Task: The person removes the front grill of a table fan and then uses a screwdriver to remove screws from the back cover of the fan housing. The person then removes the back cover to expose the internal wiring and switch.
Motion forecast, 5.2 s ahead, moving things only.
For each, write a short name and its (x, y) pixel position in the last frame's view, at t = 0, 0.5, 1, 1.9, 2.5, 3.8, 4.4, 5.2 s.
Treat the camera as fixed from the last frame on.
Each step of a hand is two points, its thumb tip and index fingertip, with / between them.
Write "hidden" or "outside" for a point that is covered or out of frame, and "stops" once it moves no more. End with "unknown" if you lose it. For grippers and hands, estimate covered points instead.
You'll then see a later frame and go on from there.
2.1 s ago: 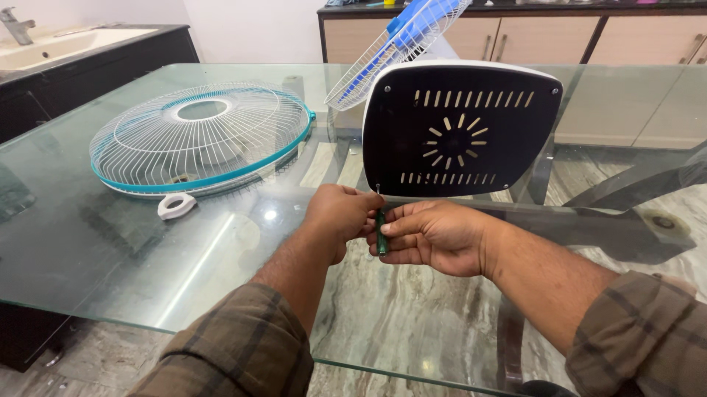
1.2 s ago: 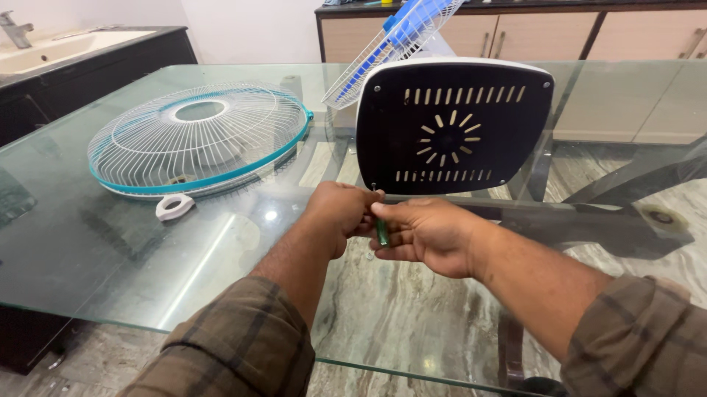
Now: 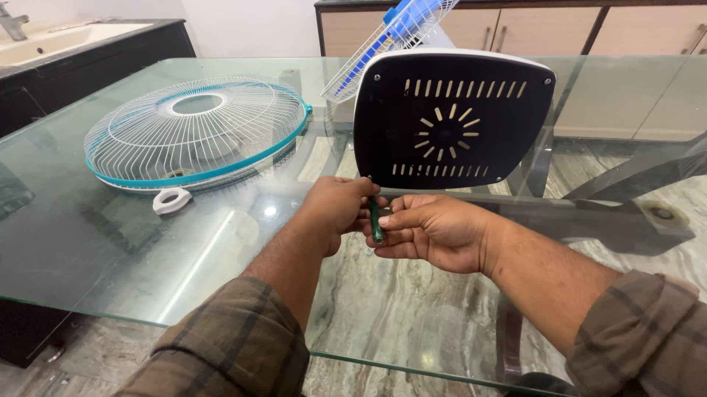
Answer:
green-handled screwdriver: (374, 215) (377, 219) (372, 216) (384, 205) (492, 169) (520, 166) (506, 175) (516, 165)
small metal screw: (369, 178) (369, 180) (368, 180) (368, 177) hidden hidden hidden (277, 200)
left hand: (372, 182)/(378, 199) (373, 183)/(374, 190) (369, 188)/(370, 186) (381, 180)/(375, 185) (367, 173)/(376, 188) (367, 179)/(361, 192) (284, 198)/(273, 203) (297, 217)/(249, 185)
right hand: (382, 216)/(370, 219) (380, 209)/(382, 221) (384, 210)/(386, 220) (370, 214)/(373, 217) (481, 193)/(482, 172) (515, 182)/(520, 183) (503, 190)/(510, 187) (513, 184)/(528, 168)

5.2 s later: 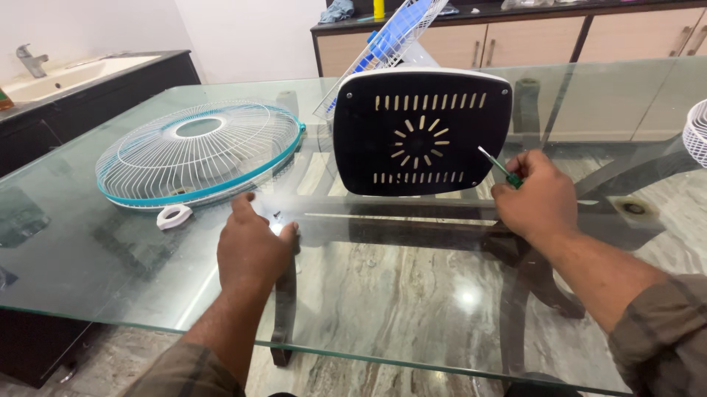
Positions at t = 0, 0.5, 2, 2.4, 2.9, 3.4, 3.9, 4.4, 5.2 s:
green-handled screwdriver: (504, 170) (509, 175) (493, 208) (491, 213) (489, 212) (493, 212) (488, 215) (491, 216) (501, 206)
left hand: (296, 227)/(251, 199) (466, 211)/(458, 216) (484, 198)/(473, 205) (480, 188)/(467, 197) (483, 188)/(466, 202) (484, 187)/(468, 201) (483, 187)/(467, 206) (486, 187)/(469, 202) (377, 145)/(327, 133)
right hand: (501, 188)/(515, 173) (508, 193)/(516, 178) (485, 218)/(494, 204) (484, 218)/(488, 204) (493, 204)/(485, 211) (496, 206)/(486, 213) (492, 207)/(479, 208) (484, 205)/(483, 207) (489, 202)/(486, 203)

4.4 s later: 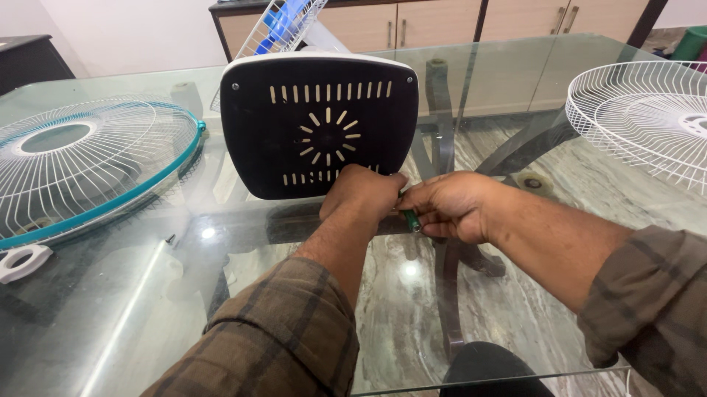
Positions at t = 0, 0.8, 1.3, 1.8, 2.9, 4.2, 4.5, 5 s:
green-handled screwdriver: (409, 212) (417, 200) (427, 189) (423, 188) (420, 180) (424, 180) (444, 186) (441, 163)
table fan with black base cover: (321, 126) (321, 126) (339, 126) (338, 123) (335, 125) (342, 129) (345, 123) (345, 123)
small metal screw: (391, 174) (392, 173) (403, 173) (401, 169) (402, 167) (409, 167) stops
left hand: (400, 181)/(385, 200) (272, 148)/(209, 139) (262, 159)/(276, 162) (266, 161)/(281, 163) (269, 179)/(258, 148) (278, 183)/(266, 156) (277, 181)/(266, 161) (276, 180)/(271, 160)
right hand: (400, 201)/(400, 203) (405, 198)/(403, 198) (427, 176)/(424, 192) (417, 193)/(423, 186) (419, 186)/(428, 183) (418, 185)/(425, 186) (426, 170)/(424, 182) (426, 183)/(434, 173)

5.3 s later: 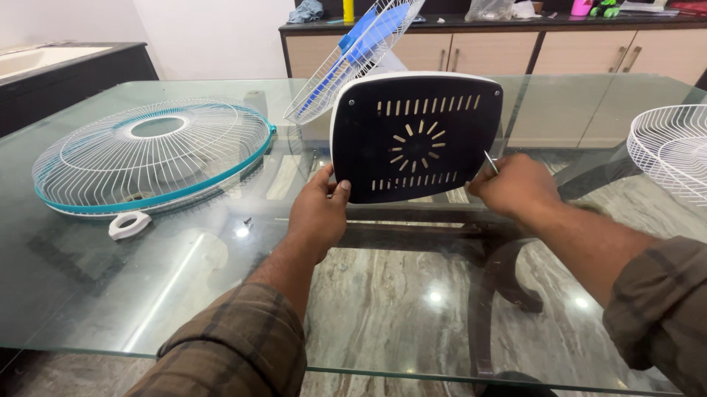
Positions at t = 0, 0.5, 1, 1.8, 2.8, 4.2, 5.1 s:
green-handled screwdriver: (494, 168) (482, 179) (478, 181) (480, 181) (436, 228) (442, 226) (443, 225)
small metal screw: (467, 183) hidden hidden hidden (408, 224) (242, 223) hidden
left hand: (347, 181)/(344, 163) (347, 185)/(344, 164) (347, 186)/(343, 165) (348, 185)/(342, 164) (416, 234)/(403, 224) (237, 216)/(235, 217) (250, 208)/(228, 195)
right hand: (474, 188)/(484, 189) (467, 190)/(475, 187) (469, 188)/(480, 192) (471, 190)/(477, 183) (419, 235)/(418, 226) (424, 229)/(436, 224) (435, 237)/(437, 225)

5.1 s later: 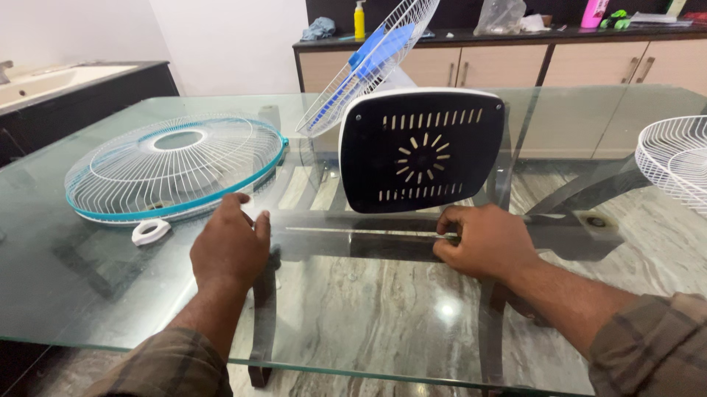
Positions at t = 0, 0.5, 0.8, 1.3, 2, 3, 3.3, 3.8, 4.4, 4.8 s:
green-handled screwdriver: (453, 236) (460, 202) (511, 152) (513, 141) (521, 131) (525, 98) (521, 96) (520, 94) (517, 90) (518, 96)
left hand: (265, 215)/(245, 203) (324, 214)/(304, 175) (365, 137)/(327, 87) (359, 131)/(352, 99) (360, 134)/(357, 99) (358, 212)/(338, 170) (363, 217)/(339, 170) stops
right hand: (445, 248)/(447, 235) (451, 204)/(445, 181) (511, 138)/(488, 141) (514, 127)/(492, 130) (517, 122)/(499, 124) (505, 105)/(504, 122) (501, 103)/(501, 116) (493, 114)/(504, 109) (500, 100)/(498, 112) (494, 111)/(505, 110)

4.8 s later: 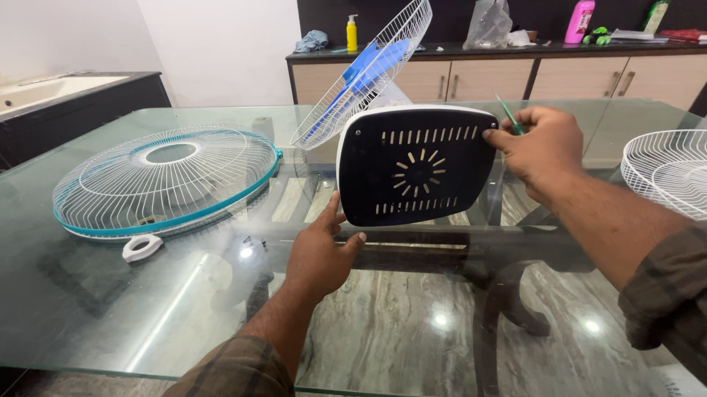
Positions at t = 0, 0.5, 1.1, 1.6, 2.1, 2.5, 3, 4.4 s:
green-handled screwdriver: (510, 117) (508, 115) (506, 114) (514, 116) (511, 116) (515, 110) (517, 113) (435, 240)
small metal screw: (492, 125) (488, 127) (492, 123) (497, 126) (497, 124) (495, 127) (490, 124) (414, 248)
left hand: (361, 237)/(332, 190) (361, 237)/(332, 191) (362, 238)/(335, 191) (362, 237)/(335, 191) (362, 237)/(335, 191) (362, 239)/(334, 193) (362, 239)/(335, 192) (406, 238)/(405, 239)
right hand: (487, 131)/(498, 130) (489, 127)/(491, 132) (495, 121)/(490, 137) (491, 132)/(499, 127) (492, 131)/(497, 127) (494, 129)/(498, 129) (492, 126)/(498, 130) (421, 250)/(435, 247)

